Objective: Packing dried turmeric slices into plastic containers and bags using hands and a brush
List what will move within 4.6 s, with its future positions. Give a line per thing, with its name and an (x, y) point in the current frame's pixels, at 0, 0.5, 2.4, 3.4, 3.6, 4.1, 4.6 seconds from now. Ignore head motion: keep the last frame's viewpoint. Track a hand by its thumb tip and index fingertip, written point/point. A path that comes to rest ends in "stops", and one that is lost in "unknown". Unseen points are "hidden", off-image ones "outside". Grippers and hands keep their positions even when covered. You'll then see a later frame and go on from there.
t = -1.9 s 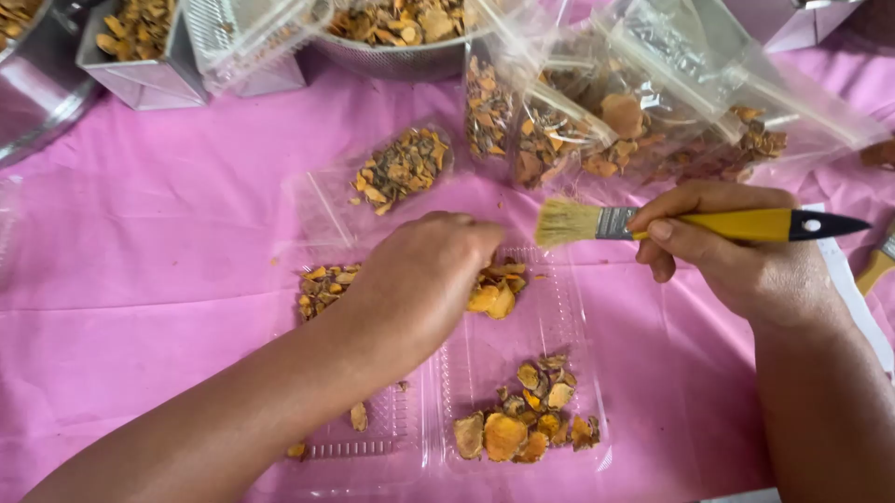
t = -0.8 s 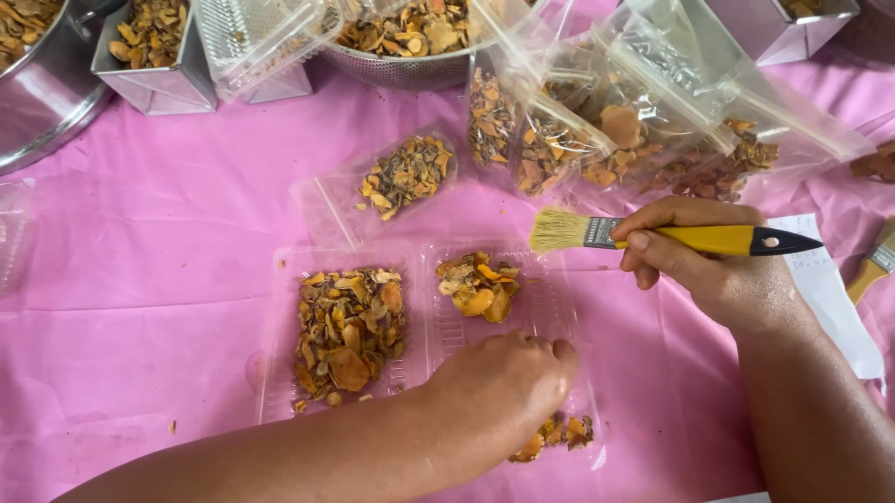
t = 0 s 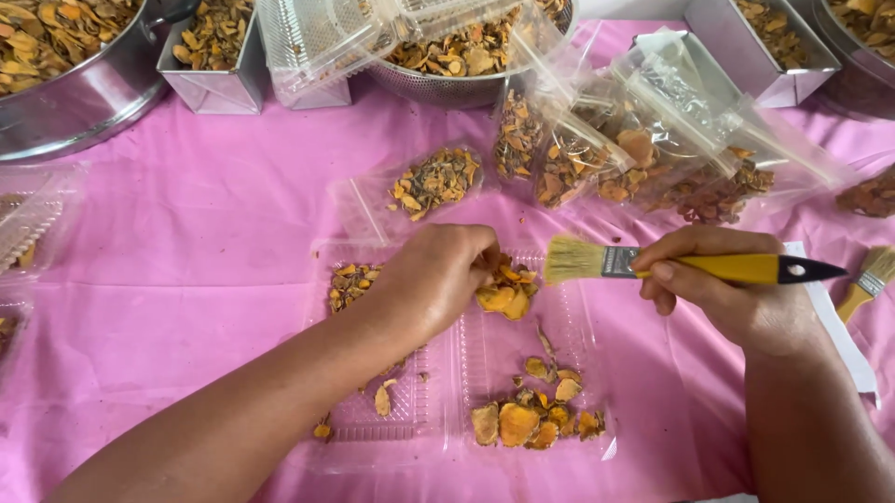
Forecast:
yellow brush with black handle tip: (694, 265) (694, 267) hidden hidden outside (785, 296) (747, 316)
left hand: (487, 280)/(493, 275) (532, 374)/(541, 381) (450, 280)/(461, 287) (489, 337)/(504, 330) (545, 368)/(514, 362) (537, 416)/(544, 420) (509, 432)/(539, 413)

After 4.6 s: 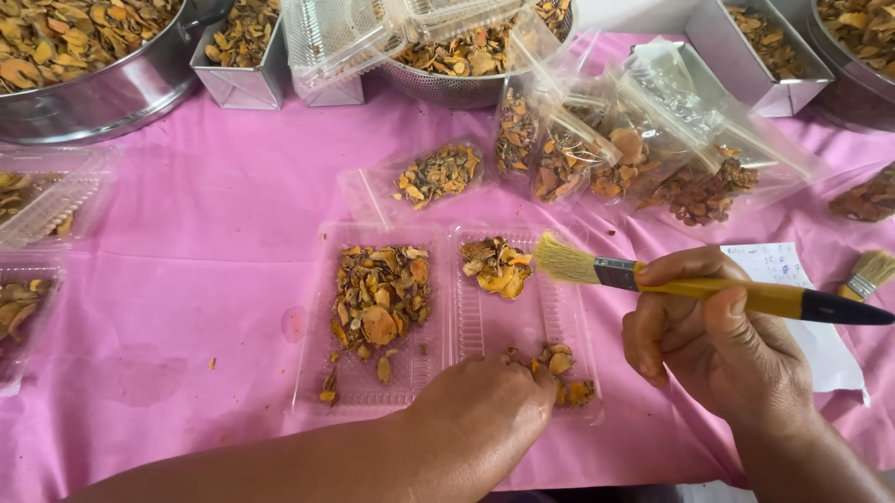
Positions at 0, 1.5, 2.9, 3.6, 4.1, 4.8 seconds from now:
yellow brush with black handle tip: (706, 289) (712, 281) (722, 294) (737, 306) (657, 326) (723, 308)
large round orange turmeric slice: hidden (520, 291) (516, 257) stops
left hand: (496, 414)/(526, 398) (512, 289)/(520, 279) (533, 374)/(545, 375) (541, 328)/(548, 326) (509, 299)/(510, 277) (474, 273)/(479, 285)
right hand: (729, 292)/(645, 282) (701, 286)/(655, 269) (709, 289)/(668, 272) (734, 312)/(684, 286) (657, 334)/(616, 294) (709, 308)/(671, 278)

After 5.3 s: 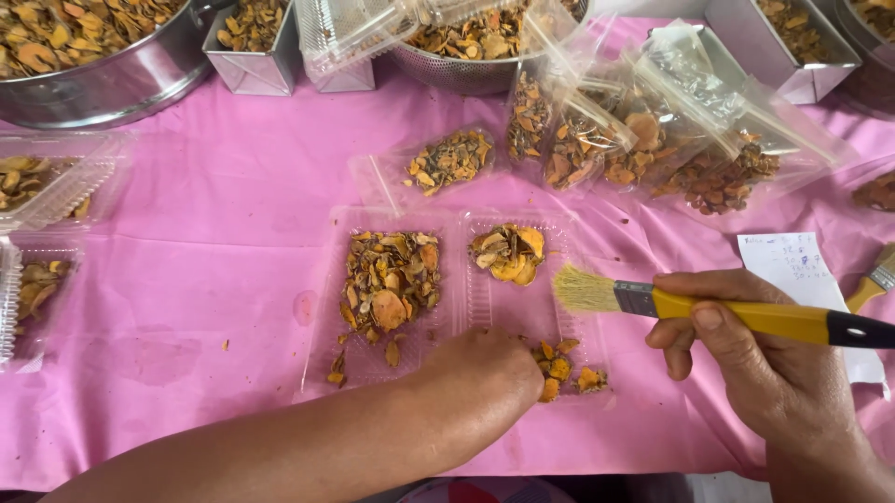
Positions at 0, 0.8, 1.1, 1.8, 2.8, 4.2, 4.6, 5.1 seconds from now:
yellow brush with black handle tip: (720, 312) (710, 405) (706, 355) (691, 290) (672, 303) (693, 351) (685, 368) (688, 372)
round tan turmeric slice: (525, 374) (525, 374) (525, 374) (525, 374) hidden (515, 306) (496, 313) (514, 293)
left hand: (504, 387)/(507, 397) (491, 330)/(496, 343) (508, 338)/(490, 328) (502, 274)/(500, 269) (534, 390)/(545, 392) (499, 296)/(511, 272) (479, 313)/(512, 310) (514, 289)/(537, 258)
right hand: (708, 310)/(667, 280) (694, 408)/(647, 362) (677, 357)/(644, 314) (668, 292)/(646, 258) (649, 307)/(631, 273) (667, 344)/(639, 306) (657, 365)/(631, 321) (662, 372)/(633, 322)

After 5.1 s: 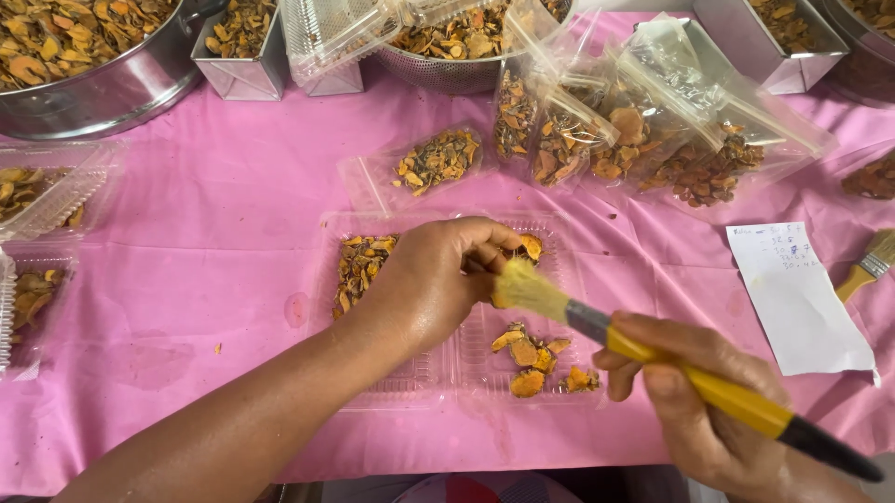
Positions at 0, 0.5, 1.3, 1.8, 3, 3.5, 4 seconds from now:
yellow brush with black handle tip: (671, 365) (706, 290) (716, 276) (723, 284) (719, 285) (713, 291) (710, 290)
round tan turmeric slice: (502, 291) (518, 258) (507, 238) (507, 238) hidden hidden hidden
left hand: (503, 287)/(524, 256) (514, 252)/(527, 217) (524, 341)/(533, 334) (535, 359)/(527, 360) (478, 219)/(488, 203) (519, 347)/(526, 344) (511, 358)/(524, 352)
right hand: (646, 366)/(618, 316) (706, 281)/(657, 269) (703, 266)/(671, 252) (710, 283)/(675, 262) (699, 277)/(674, 255) (691, 279)/(667, 255) (687, 283)/(664, 257)

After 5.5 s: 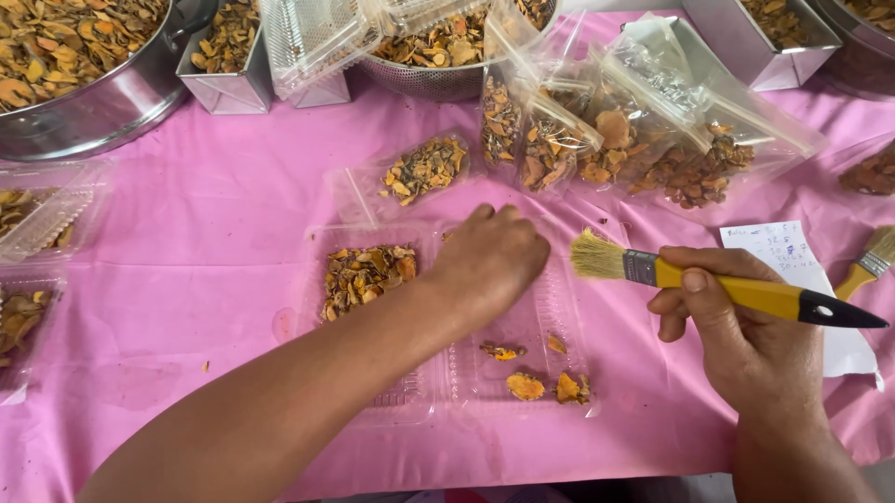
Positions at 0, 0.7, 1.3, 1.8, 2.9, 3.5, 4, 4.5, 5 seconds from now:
yellow brush with black handle tip: (720, 286) (710, 285) (695, 291) (690, 298) (679, 308) (695, 300) (713, 323) (695, 300) (701, 300)
oval orange turmeric slice: (524, 386) (524, 386) (524, 386) (524, 386) (524, 386) (524, 386) (531, 345) (484, 233) hidden
left hand: (511, 278)/(512, 286) (528, 359)/(540, 357) (461, 230)/(467, 240) (501, 355)/(509, 348) (505, 281)/(511, 261) (506, 359)/(505, 368) (515, 345)/(524, 355) (479, 224)/(494, 232) (571, 400)/(563, 397)
right hand: (694, 276)/(669, 255) (685, 272)/(660, 255) (674, 283)/(654, 260) (666, 287)/(647, 264) (660, 314)/(632, 282) (669, 290)/(645, 267) (709, 329)/(678, 291) (675, 292)/(654, 267) (678, 287)/(657, 265)

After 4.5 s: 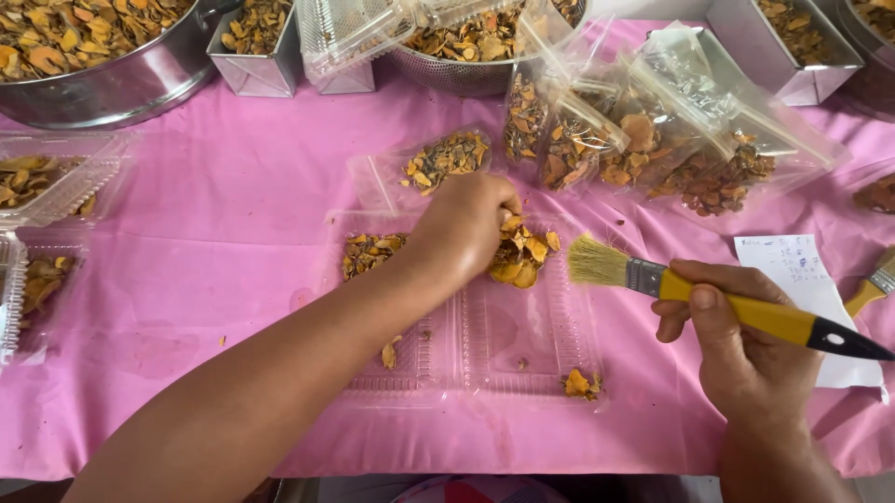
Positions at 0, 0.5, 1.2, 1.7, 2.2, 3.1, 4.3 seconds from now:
yellow brush with black handle tip: (722, 299) (727, 299) (719, 299) (719, 300) (738, 307) (645, 316) (601, 240)
clear clamshell container of turmeric slices: (453, 307) (453, 307) (453, 307) (453, 307) (453, 307) (453, 307) (522, 351)
left hand: (504, 216)/(519, 225) (585, 394)/(576, 391) (567, 389)/(567, 393) (595, 407)/(581, 387) (570, 348)/(563, 353) (494, 239)/(515, 246) (389, 319)/(412, 327)
right hand: (703, 290)/(681, 265) (706, 285)/(684, 264) (701, 286)/(681, 264) (694, 286)/(675, 265) (739, 306)/(718, 281) (621, 328)/(597, 306) (601, 259)/(589, 234)

